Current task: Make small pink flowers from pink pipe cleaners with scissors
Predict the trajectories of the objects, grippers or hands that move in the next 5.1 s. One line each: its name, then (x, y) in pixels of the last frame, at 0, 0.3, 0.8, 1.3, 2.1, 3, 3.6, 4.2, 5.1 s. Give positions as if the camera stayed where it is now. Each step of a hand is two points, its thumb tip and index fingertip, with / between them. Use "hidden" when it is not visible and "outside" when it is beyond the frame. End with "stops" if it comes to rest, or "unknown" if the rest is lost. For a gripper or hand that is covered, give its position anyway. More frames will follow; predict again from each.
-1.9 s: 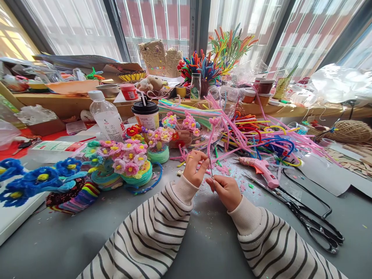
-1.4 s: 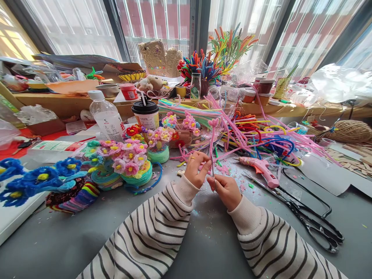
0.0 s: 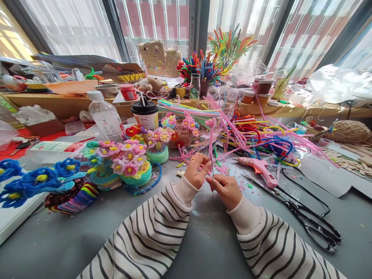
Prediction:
pink pipe cleaner flower with stem: (211, 141) (209, 143) (209, 143) (209, 143) (209, 144) (208, 145) (206, 147) (207, 149) (208, 150)

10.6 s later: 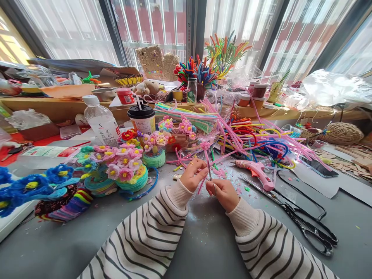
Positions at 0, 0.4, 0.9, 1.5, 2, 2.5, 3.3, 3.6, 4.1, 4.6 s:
right hand: (207, 182)/(213, 197) (205, 181)/(214, 195) (206, 182)/(209, 197) (204, 183)/(214, 197) (212, 182)/(209, 199) (206, 183)/(217, 196) (208, 182)/(217, 198) (212, 179)/(218, 195) (208, 181)/(218, 195) (210, 178)/(221, 191)

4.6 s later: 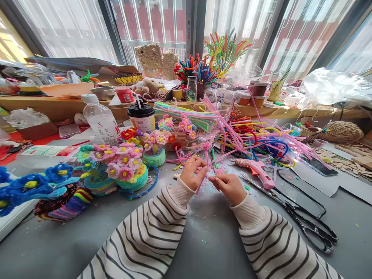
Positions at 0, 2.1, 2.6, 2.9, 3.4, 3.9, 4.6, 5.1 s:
pink pipe cleaner flower with stem: (207, 158) (197, 153) (197, 152) (195, 152) (196, 154) (199, 154) (197, 155) (200, 156)
small silver scissors: (214, 174) (220, 181) (220, 181) (220, 181) (221, 181) (223, 177) (215, 169) (211, 171)
left hand: (206, 167)/(206, 171) (205, 163)/(203, 157) (204, 163)/(203, 157) (203, 162)/(201, 157) (203, 163)/(201, 158) (204, 163)/(203, 158) (203, 162)/(202, 159) (209, 166)/(208, 164)

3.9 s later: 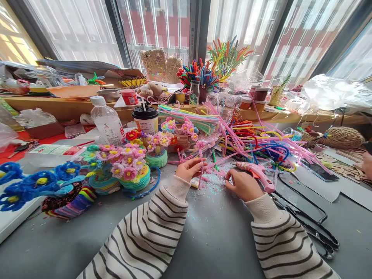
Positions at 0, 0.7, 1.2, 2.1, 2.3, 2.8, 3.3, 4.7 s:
small silver scissors: (224, 179) (217, 171) (213, 173) (211, 175) (214, 174) (215, 177) (218, 176) (208, 193)
left hand: (206, 165)/(205, 160) (205, 164)/(204, 161) (211, 168)/(210, 166) (204, 163)/(203, 160) (202, 161)/(201, 159) (203, 162)/(202, 159) (209, 167)/(210, 163) (205, 163)/(207, 161)
right hand: (229, 181)/(228, 180) (214, 175)/(210, 183) (209, 179)/(212, 187) (207, 181)/(208, 188) (211, 179)/(209, 191) (208, 186)/(206, 191) (213, 180)/(212, 192) (206, 205)/(214, 212)

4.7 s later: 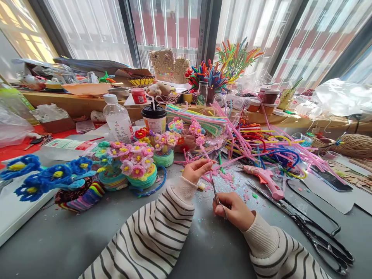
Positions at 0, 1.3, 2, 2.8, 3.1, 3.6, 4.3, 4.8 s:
left hand: (213, 164)/(214, 162) (206, 160)/(208, 160) (211, 165)/(214, 166) (205, 158)/(207, 159) (204, 157)/(206, 158) (210, 162)/(211, 163) (206, 159)/(208, 160) (209, 160)/(211, 164)
right hand: (214, 207)/(220, 215) (215, 199)/(225, 213) (215, 203)/(221, 216) (213, 201)/(226, 211) (213, 201)/(226, 212) (220, 207)/(216, 218) (213, 202)/(228, 212) (220, 204)/(217, 216)

